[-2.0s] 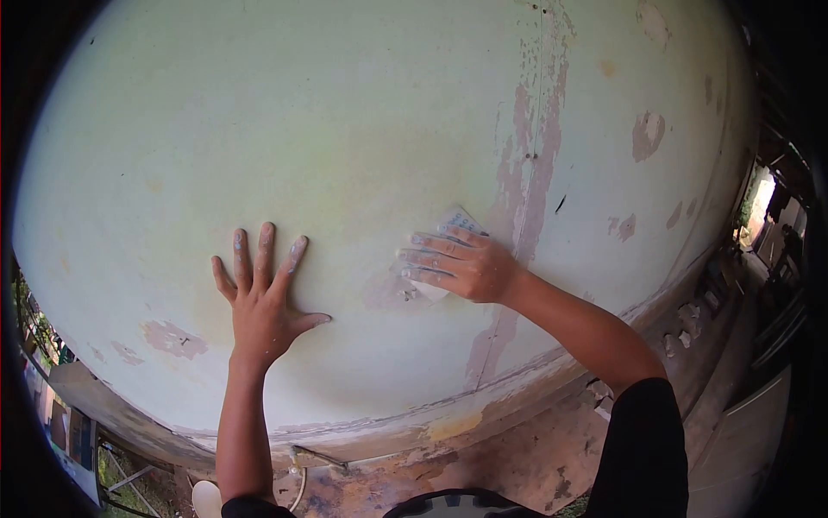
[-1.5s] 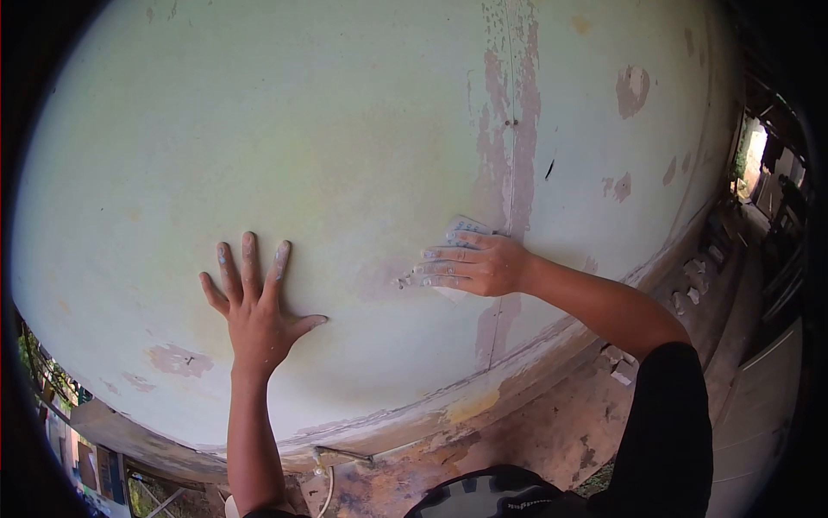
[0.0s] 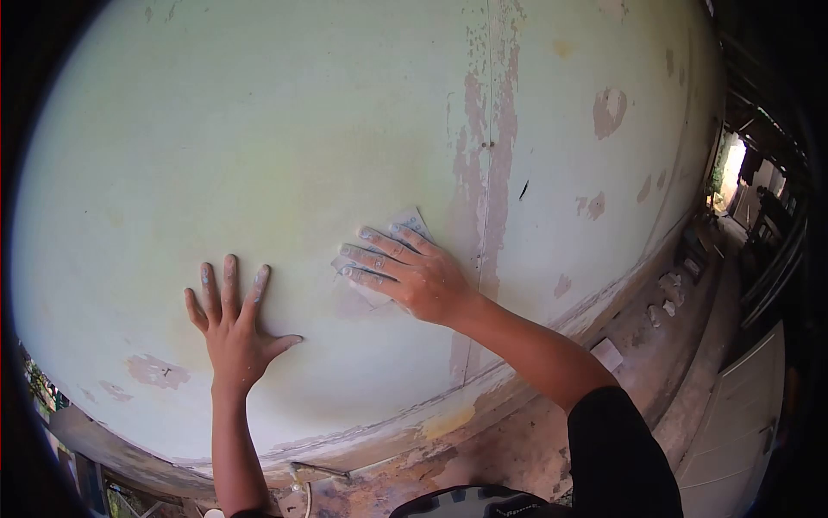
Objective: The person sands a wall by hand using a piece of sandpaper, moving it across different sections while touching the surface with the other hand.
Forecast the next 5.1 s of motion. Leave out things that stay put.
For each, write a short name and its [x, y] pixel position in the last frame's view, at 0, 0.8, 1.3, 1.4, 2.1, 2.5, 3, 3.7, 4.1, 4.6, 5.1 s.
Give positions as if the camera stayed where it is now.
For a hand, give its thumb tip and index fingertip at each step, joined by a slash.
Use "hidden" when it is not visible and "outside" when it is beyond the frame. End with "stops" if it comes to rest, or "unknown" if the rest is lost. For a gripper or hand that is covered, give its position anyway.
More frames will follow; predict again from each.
printed piece of sandpaper: [386, 258] [419, 214] [419, 151] [436, 104] [366, 177] [449, 129] [441, 206] [453, 165] [449, 297] [427, 330] [370, 339]
left hand: [293, 339]/[262, 268] [294, 343]/[267, 271] [297, 339]/[228, 272] [297, 339]/[229, 273] [282, 328]/[230, 275] [280, 223]/[259, 165] [255, 288]/[252, 243] [243, 288]/[234, 243] [240, 294]/[229, 252] [245, 329]/[235, 295] [249, 339]/[254, 309]
right hand: [388, 280]/[356, 274] [437, 230]/[410, 213] [438, 176]/[406, 154] [434, 152]/[409, 118] [370, 217]/[346, 185] [460, 165]/[430, 136] [463, 226]/[437, 212] [451, 208]/[431, 180] [442, 311]/[433, 292] [417, 343]/[410, 324] [348, 357]/[364, 336]

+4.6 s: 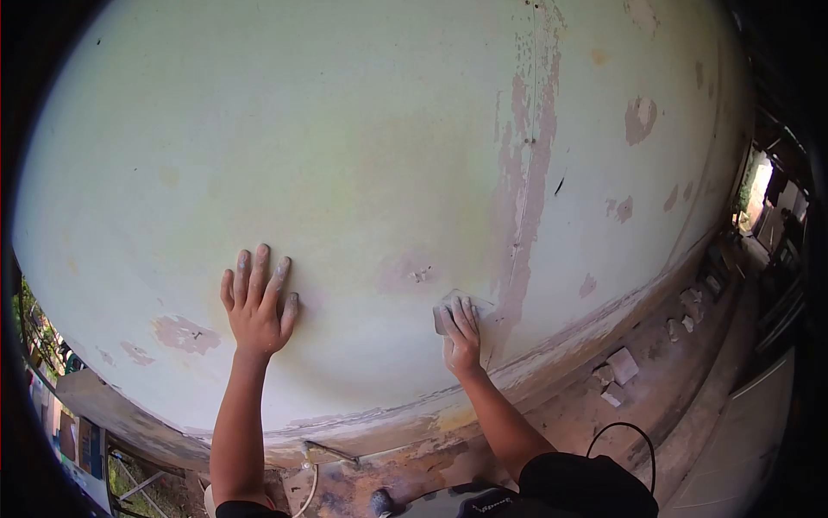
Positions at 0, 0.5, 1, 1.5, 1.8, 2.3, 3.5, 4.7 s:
printed piece of sandpaper: [459, 313] [405, 318] [473, 296] [486, 314] [434, 313] [428, 322] [488, 311] [476, 318]
left hand: [286, 296]/[281, 262] [289, 306]/[299, 276] [298, 313]/[314, 291] [314, 313]/[339, 294] [323, 320]/[346, 301] [329, 321]/[346, 305] [298, 322]/[307, 296] [313, 321]/[312, 300]
right hand: [448, 326]/[443, 306] [382, 333]/[399, 314] [451, 298]/[478, 287] [468, 316]/[490, 303] [414, 325]/[427, 303] [418, 334]/[423, 309] [471, 320]/[484, 303] [462, 327]/[476, 314]

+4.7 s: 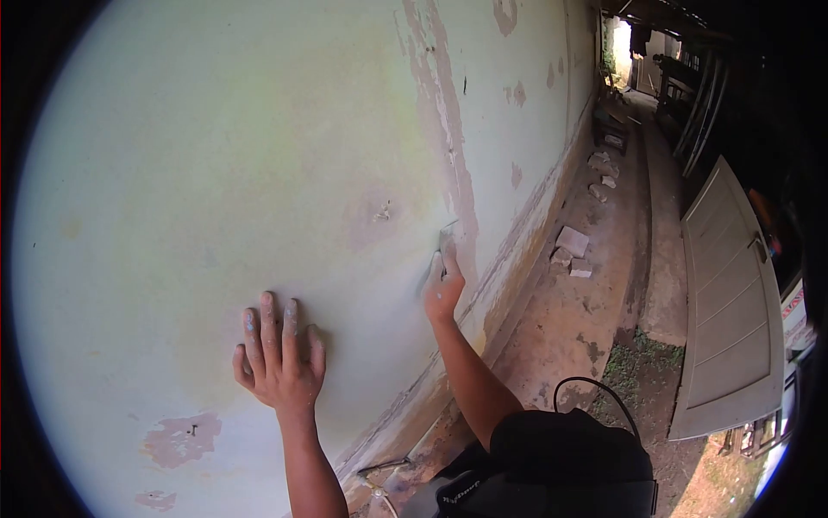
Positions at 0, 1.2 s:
printed piece of sandpaper: [445, 242] [402, 248]
right hand: [438, 256]/[442, 239] [397, 274]/[404, 250]

